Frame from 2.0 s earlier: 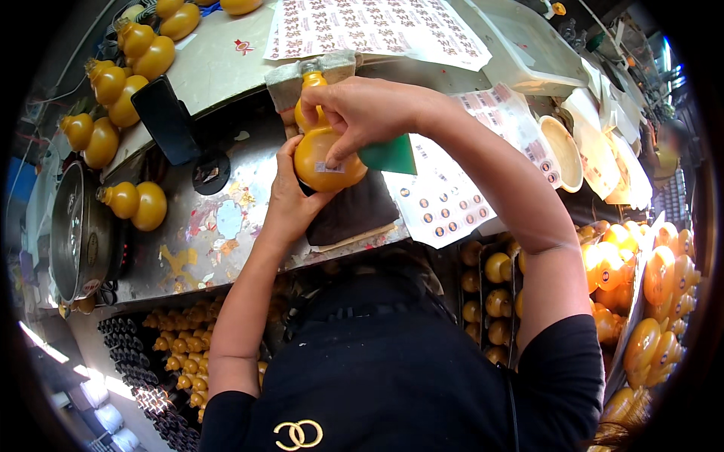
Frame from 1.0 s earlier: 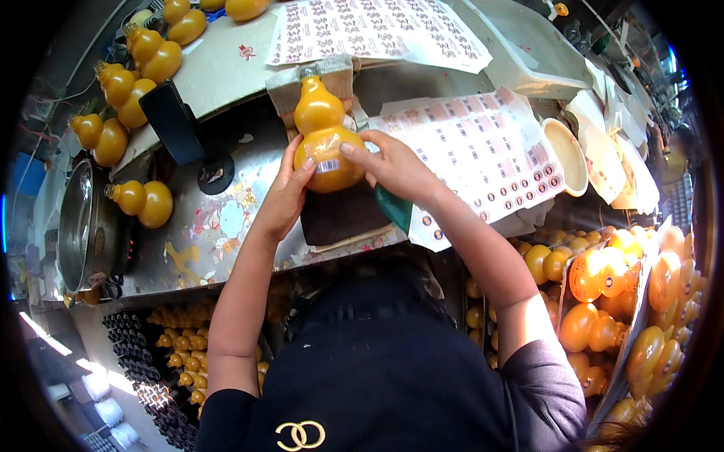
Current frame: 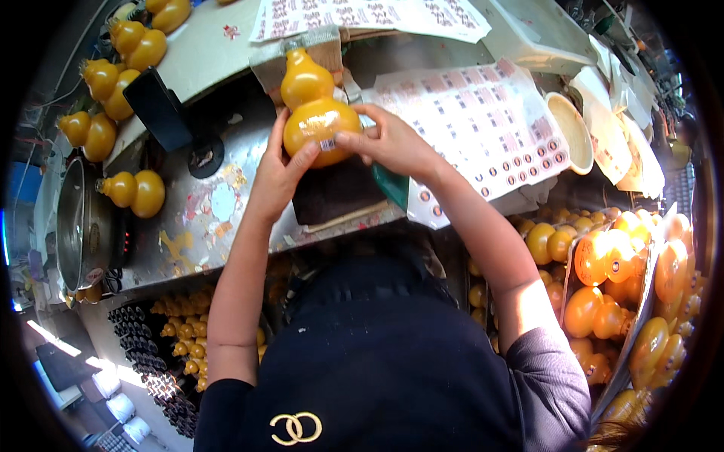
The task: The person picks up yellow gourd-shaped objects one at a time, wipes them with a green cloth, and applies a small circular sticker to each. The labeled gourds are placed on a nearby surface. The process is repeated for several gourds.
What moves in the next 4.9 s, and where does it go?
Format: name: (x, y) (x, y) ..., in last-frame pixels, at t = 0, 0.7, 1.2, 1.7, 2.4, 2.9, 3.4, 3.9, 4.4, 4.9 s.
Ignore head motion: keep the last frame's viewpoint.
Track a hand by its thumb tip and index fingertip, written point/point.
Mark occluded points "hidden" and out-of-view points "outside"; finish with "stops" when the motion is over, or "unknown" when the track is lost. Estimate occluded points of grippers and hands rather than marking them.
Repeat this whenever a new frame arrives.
green scraper card: (391, 185) (390, 184) (389, 185) (347, 158) (380, 159) (381, 150) (378, 152) (375, 165) (377, 158) (379, 154)
left hand: (317, 142)/(293, 109) (312, 140)/(291, 108) (315, 144)/(292, 107) (311, 137)/(288, 104) (317, 117)/(297, 100) (310, 117)/(298, 101) (296, 114)/(295, 100) (297, 121)/(296, 105) (299, 113)/(301, 102) (299, 109)/(301, 101)
right hand: (338, 141)/(344, 117) (335, 141)/(347, 117) (337, 140)/(347, 117) (348, 164)/(361, 149) (330, 130)/(356, 100) (328, 117)/(350, 118) (329, 108)/(350, 117) (334, 119)/(347, 117) (331, 113)/(346, 121) (327, 112)/(337, 133)

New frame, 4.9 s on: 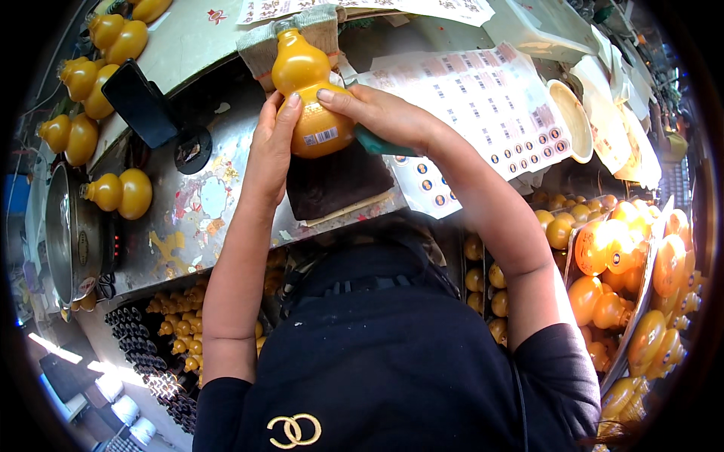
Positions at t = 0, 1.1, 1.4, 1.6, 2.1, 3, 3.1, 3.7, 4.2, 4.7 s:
green scraper card: (379, 142) (330, 150) (355, 122) (363, 119) (365, 130) (365, 102) (374, 92) (334, 144) (340, 63) (410, 65)
left hand: (293, 96)/(294, 87) (272, 110)/(289, 90) (303, 118)/(284, 90) (303, 121)/(277, 91) (312, 130)/(279, 91) (294, 105)/(282, 84) (285, 108)/(281, 86) (280, 108)/(290, 85) (281, 107)/(288, 85) (326, 155)/(293, 89)
right hand: (323, 98)/(332, 120) (353, 181)/(326, 177) (354, 132)/(377, 102) (361, 123)/(381, 102) (362, 136)/(386, 115) (363, 97)/(375, 81) (372, 86)/(383, 70) (358, 166)/(335, 170) (337, 67)/(336, 45) (406, 15)/(409, 33)

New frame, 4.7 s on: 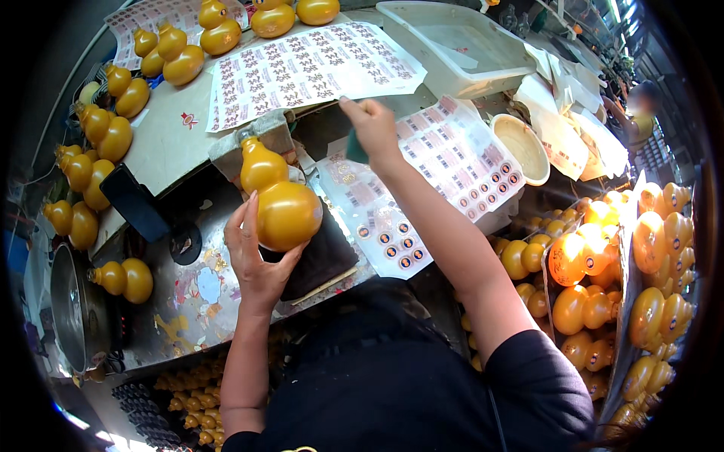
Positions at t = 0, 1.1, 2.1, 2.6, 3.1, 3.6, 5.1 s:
green scraper card: (358, 147) (353, 296) (359, 238) (357, 241) (356, 242) (353, 243) (324, 228)
gold calligraphy decal: hidden (292, 189) (283, 205) (281, 207) stops
left hand: (298, 243)/(259, 194) (296, 240)/(243, 193) (270, 220)/(257, 192) stops
right hand: (346, 102)/(353, 116) (307, 249)/(303, 193) (300, 209)/(298, 202) (301, 216)/(297, 201) (301, 215)/(300, 198) (298, 215)/(303, 197) (318, 226)/(319, 211)

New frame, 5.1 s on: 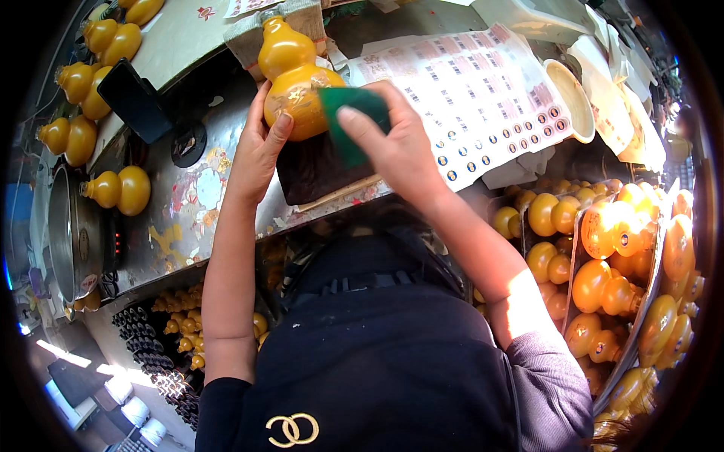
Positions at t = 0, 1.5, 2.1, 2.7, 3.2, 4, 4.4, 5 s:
green scraper card: (353, 120) (386, 121) (390, 122) (382, 114) (382, 117) (378, 126) (378, 131) (383, 135)
left hand: (288, 111)/(275, 81) (294, 100)/(283, 81) (299, 90)/(283, 78) (270, 88)/(280, 81) (269, 96)/(282, 85) (261, 97)/(283, 82) (279, 85)/(287, 80) (297, 116)/(275, 82)
right hand: (346, 114)/(349, 100) (323, 83)/(329, 86) (317, 86)/(329, 88) (316, 66)/(323, 91) (316, 66)/(321, 95) (327, 71)/(319, 93) (319, 71)/(321, 94) (330, 85)/(326, 87)

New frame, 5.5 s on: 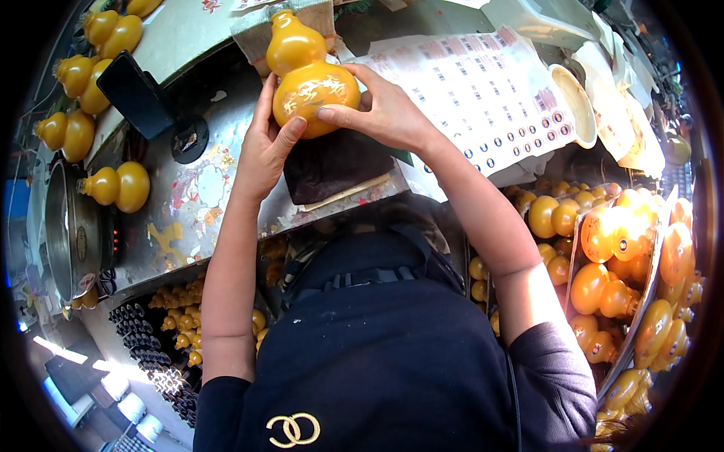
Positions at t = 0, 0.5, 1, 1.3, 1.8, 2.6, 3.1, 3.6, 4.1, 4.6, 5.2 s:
green scraper card: (397, 153) (391, 144) (386, 130) (389, 129) (380, 77) (320, 65) (306, 60) (364, 76) (370, 83) (312, 131) (306, 155)
left hand: (304, 115)/(277, 76) (315, 116)/(281, 72) (282, 97)/(286, 80) (277, 87)/(292, 75) (302, 113)/(280, 83) (301, 118)/(281, 86) (297, 112)/(283, 82) (281, 93)/(278, 75) (266, 92)/(278, 76) (272, 91)/(286, 75) (276, 92)/(292, 78)
right hand: (321, 117)/(343, 70) (334, 93)/(342, 89) (334, 72)/(337, 101) (327, 69)/(337, 102) (379, 56)/(365, 47) (312, 66)/(295, 47) (302, 55)/(286, 39) (358, 63)/(365, 51) (368, 72)/(384, 56) (328, 159)/(307, 146) (327, 162)/(301, 146)

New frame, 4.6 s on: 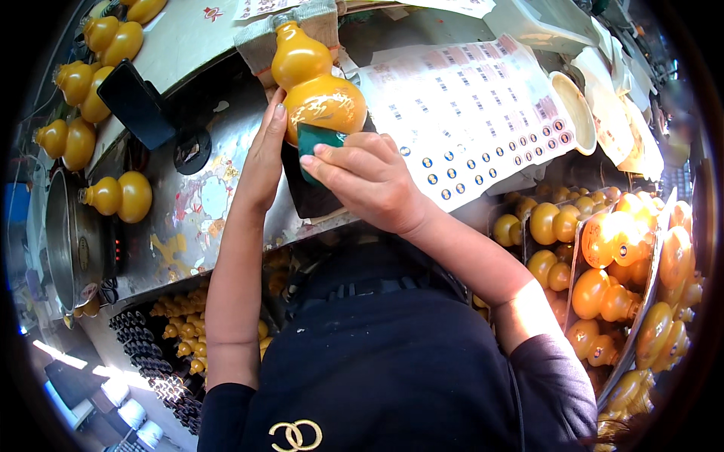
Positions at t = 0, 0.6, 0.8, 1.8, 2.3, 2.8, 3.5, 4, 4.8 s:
green scraper card: (318, 146) (313, 171) (325, 89) (356, 64) (380, 84) (496, 213) (495, 147) (357, 37) (381, 93)
small round sticker: hidden hidden hidden hidden hidden (499, 172) (432, 97) (305, 60) (299, 64)
left hand: (276, 105)/(289, 88) (280, 105)/(295, 90) (276, 106)/(292, 91) (276, 97)/(295, 88) (255, 110)/(274, 95) (235, 135)/(237, 111) (259, 95)/(257, 75) (292, 61)/(280, 48) (285, 66)/(290, 61)
right hand: (334, 173)/(313, 162) (334, 177)/(308, 162) (318, 101)/(312, 74) (347, 60)/(356, 48) (392, 75)/(392, 71) (500, 173)/(498, 187) (449, 98)/(451, 98) (280, 34)/(291, 23) (304, 54)/(314, 62)

